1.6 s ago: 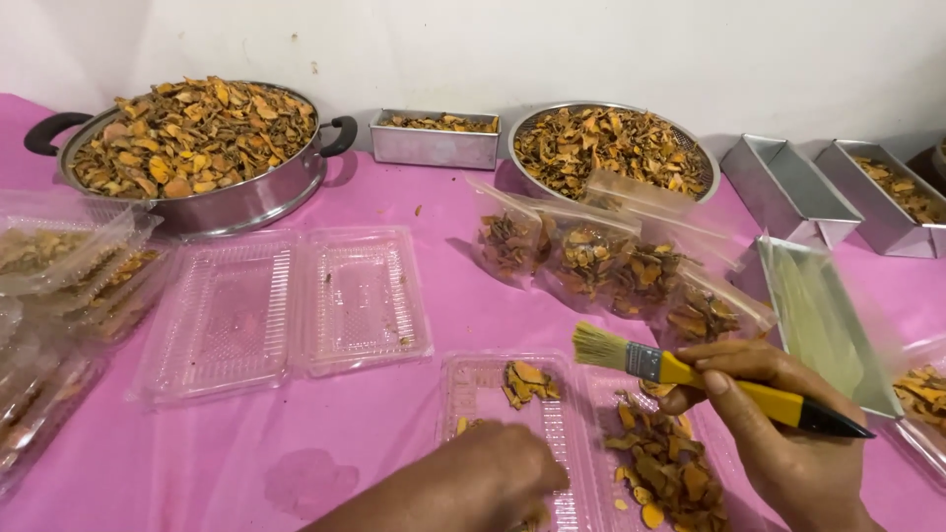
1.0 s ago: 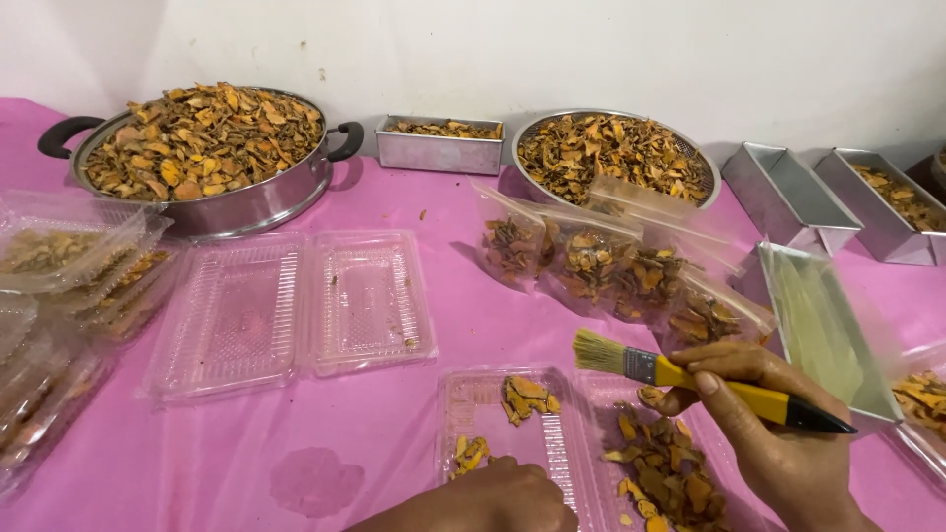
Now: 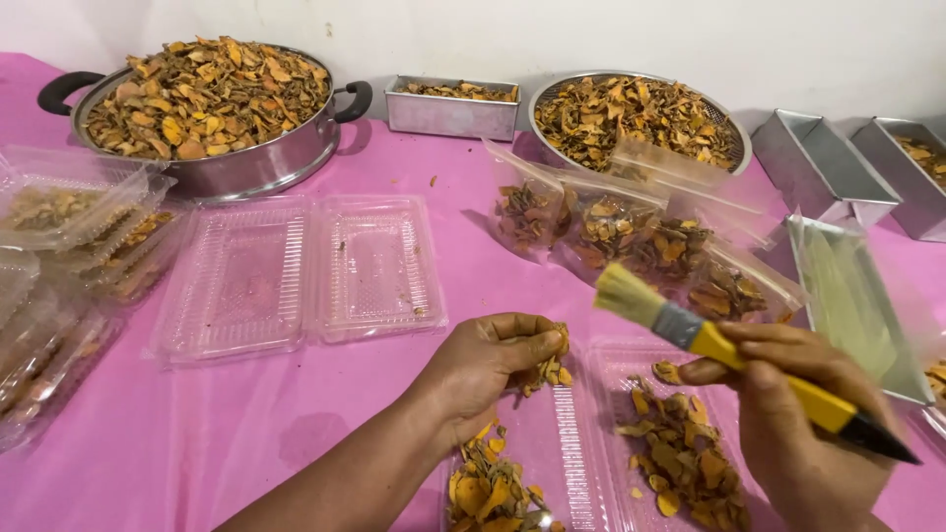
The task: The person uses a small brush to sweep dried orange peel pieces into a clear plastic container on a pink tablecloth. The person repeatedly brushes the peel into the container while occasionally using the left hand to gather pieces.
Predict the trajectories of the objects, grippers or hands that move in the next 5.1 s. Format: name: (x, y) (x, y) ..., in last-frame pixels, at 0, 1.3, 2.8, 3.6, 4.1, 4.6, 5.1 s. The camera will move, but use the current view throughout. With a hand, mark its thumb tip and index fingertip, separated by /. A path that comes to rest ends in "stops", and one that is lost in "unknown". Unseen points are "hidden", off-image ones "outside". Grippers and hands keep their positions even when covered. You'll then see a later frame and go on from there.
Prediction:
small paintbrush with yellow and black handle: (751, 366) (734, 375) (725, 368) (715, 372) stops
left hand: (560, 341)/(556, 334) (534, 425)/(508, 454) (514, 497)/(503, 516) (560, 350)/(564, 351) (550, 337)/(557, 338) (517, 369)/(555, 365) (520, 510)/(517, 494)
right hand: (751, 359)/(749, 353) (716, 364)/(712, 364) (711, 361)/(698, 357) (708, 383)/(685, 367) (709, 357)/(694, 358) (703, 353)/(691, 350) (697, 358)/(684, 356)

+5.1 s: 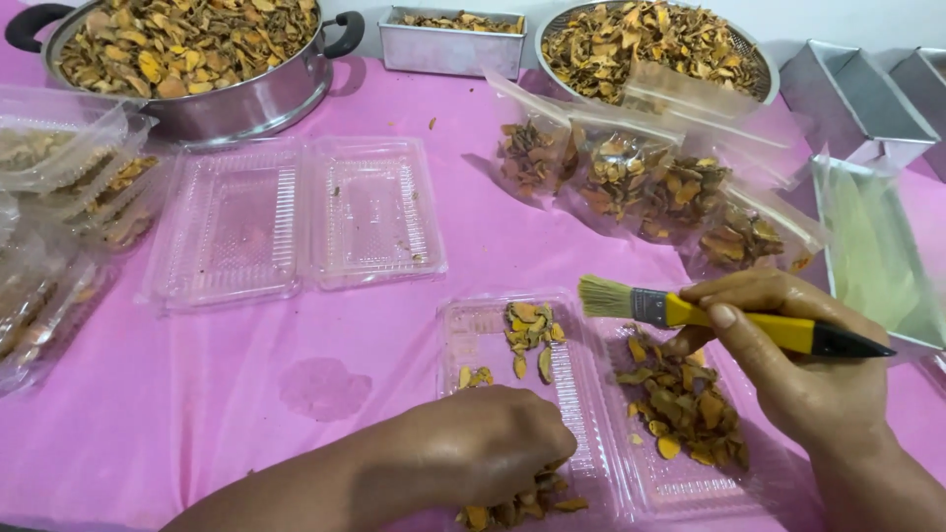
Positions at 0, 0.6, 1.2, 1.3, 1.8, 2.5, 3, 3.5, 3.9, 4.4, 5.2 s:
small paintbrush with yellow and black handle: (733, 322) (733, 326) (693, 330) (718, 299) (738, 288) (770, 279) (728, 299) (691, 327) (658, 326) (663, 328) (726, 383)
round dried orange slice: hidden hidden (559, 289) (569, 298) (573, 308) hidden hidden hidden hidden hidden hidden
left hand: (521, 458)/(518, 443) (577, 407)/(603, 416) (549, 281)/(552, 260) (565, 284)/(559, 267) (570, 288)/(563, 277) (565, 330)/(573, 322) (547, 350)/(566, 340) (518, 453)/(519, 457) (489, 431)/(510, 427) (498, 432)/(505, 437) (535, 312)/(524, 305)
right hand: (710, 307)/(696, 305) (711, 311)/(697, 309) (691, 330)/(675, 314) (713, 291)/(698, 280) (734, 280)/(712, 268) (780, 268)/(767, 267) (723, 278)/(699, 282) (675, 314)/(663, 314) (643, 325)/(641, 325) (645, 327)/(645, 328) (713, 374)/(702, 381)

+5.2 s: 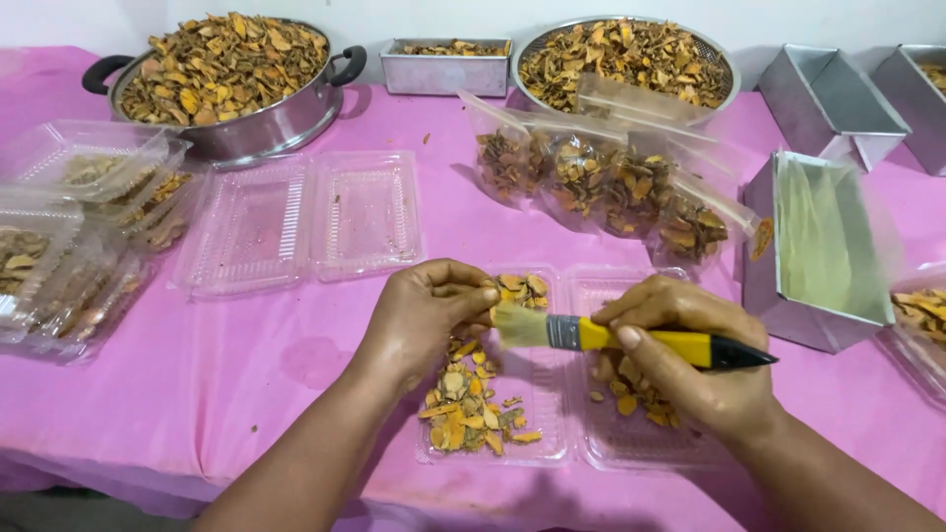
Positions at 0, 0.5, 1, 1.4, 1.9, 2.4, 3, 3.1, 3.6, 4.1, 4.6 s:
small paintbrush with yellow and black handle: (633, 338) (639, 296) (656, 283) (649, 288) (661, 286) (654, 288) (618, 346) (596, 344) (654, 287) (674, 267) (655, 276)
left hand: (497, 294)/(487, 288) (496, 297)/(500, 291) (477, 299)/(482, 308) (444, 397)/(445, 410) (460, 393)/(450, 394) (485, 367)/(491, 330) (483, 329)/(481, 280) (483, 325)/(486, 284) (492, 292)/(492, 260) (471, 293)/(514, 265) (453, 375)/(465, 385)
right hand: (620, 330)/(616, 338) (622, 295)/(620, 290) (639, 266)/(638, 276) (632, 271)/(630, 281) (644, 272)/(640, 272) (637, 274)/(635, 275) (607, 349)/(599, 346) (579, 347)/(572, 341) (649, 274)/(650, 279) (662, 249)/(666, 254) (641, 260)/(643, 265)

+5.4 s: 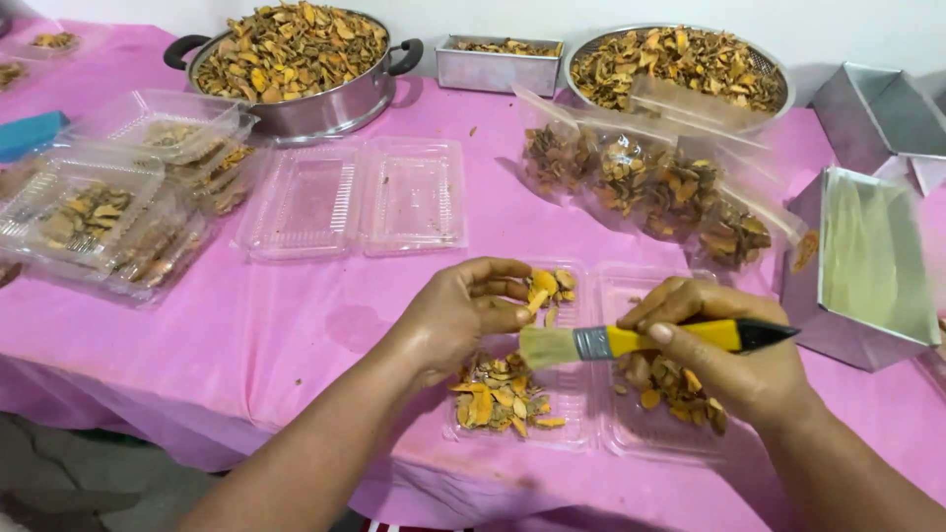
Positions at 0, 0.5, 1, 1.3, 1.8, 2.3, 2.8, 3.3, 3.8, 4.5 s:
small paintbrush with yellow and black handle: (658, 340) (663, 337) (682, 292) (694, 289) (680, 295) (665, 303) (648, 339) (612, 354) (616, 347) (623, 354)
small dried orange slice: hidden hidden hidden hidden hidden hidden hidden (494, 339) (495, 316) (488, 311)
left hand: (527, 323)/(531, 276) (516, 332)/(524, 288) (526, 276)/(543, 254) (508, 294)/(516, 301) (490, 389)/(507, 397) (512, 369)/(527, 381) (525, 357)/(515, 361) (504, 334)/(503, 329) (498, 328)/(500, 322) (490, 324)/(489, 317)
right hand: (649, 329)/(650, 336) (656, 336)/(643, 337) (665, 282)/(661, 282) (674, 279)/(667, 280) (660, 280)/(654, 282) (648, 299)/(641, 296) (639, 331)/(627, 339) (607, 338)/(609, 358) (608, 331)/(610, 347) (617, 344)/(620, 357)

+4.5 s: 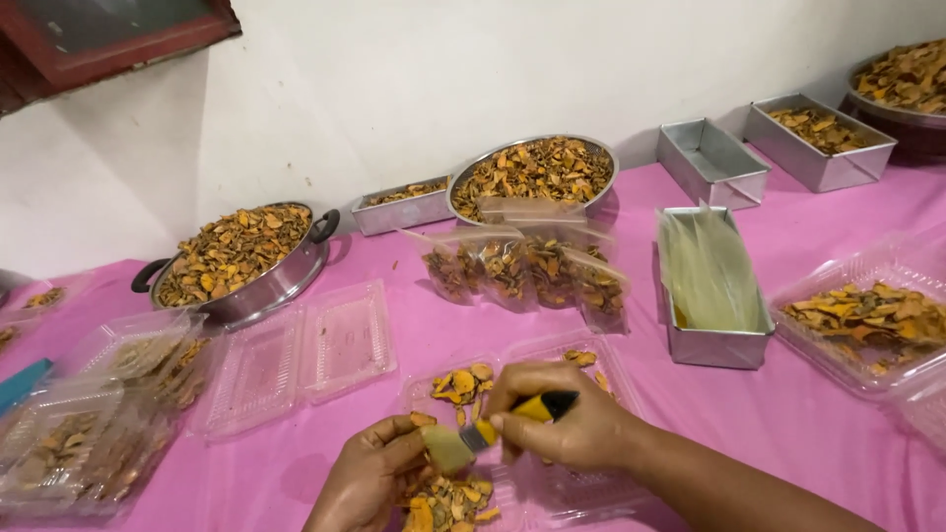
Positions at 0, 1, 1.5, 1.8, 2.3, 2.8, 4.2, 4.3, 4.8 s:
small paintbrush with yellow and black handle: (498, 427) (520, 394) (551, 346) (554, 345) (547, 354) (517, 389) (531, 369) stops
small dried orange slice: (423, 421) (433, 413) (446, 385) hidden hidden hidden hidden hidden hidden
left hand: (427, 432)/(426, 426) (443, 430)/(441, 420) (445, 380)/(453, 370) (435, 392)/(458, 397) (420, 441)/(432, 446) (449, 404)/(455, 382) (434, 507)/(459, 510) (457, 495)/(470, 490) (448, 475)/(470, 464)
right hand: (491, 420)/(497, 430) (506, 390)/(506, 400) (531, 336)/(533, 340) (535, 336)/(536, 340) (529, 346)/(529, 350) (504, 388)/(504, 390) (514, 365)/(516, 366) stops

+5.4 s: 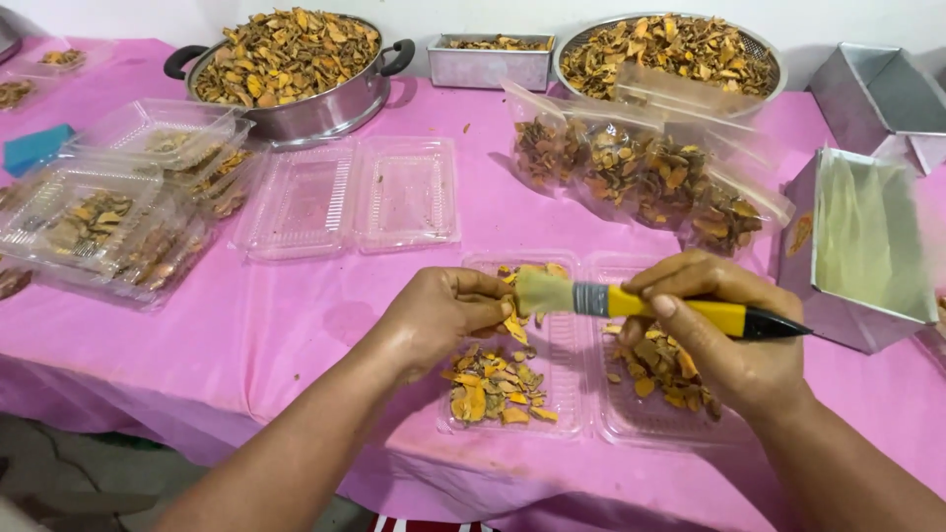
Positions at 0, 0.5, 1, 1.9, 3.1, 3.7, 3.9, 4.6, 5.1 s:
small paintbrush with yellow and black handle: (661, 307) (640, 314) (687, 272) (686, 272) (680, 275) (676, 277) (674, 279) (642, 317) (625, 335)
long dried orange slice: (513, 322) (508, 325) (504, 286) (514, 304) (514, 304) (514, 304) (514, 304) hidden hidden
brownish dried orange slice: hidden hidden hidden hidden hidden (536, 357) (531, 347) (509, 316) (512, 328)
left hand: (511, 311)/(515, 297) (505, 310)/(511, 298) (503, 272)/(510, 261) (498, 383)/(516, 389) (546, 404)/(523, 403) (525, 364)/(534, 350) (509, 347)/(531, 336) (508, 320)/(513, 304) (510, 333)/(506, 280)
right hand: (652, 302)/(648, 308) (626, 308)/(624, 308) (677, 264)/(672, 266) (670, 258)/(668, 261) (661, 256)/(656, 265) (659, 261)/(656, 270) (657, 262)/(652, 271) (640, 312)/(624, 309) (615, 326)/(608, 337)

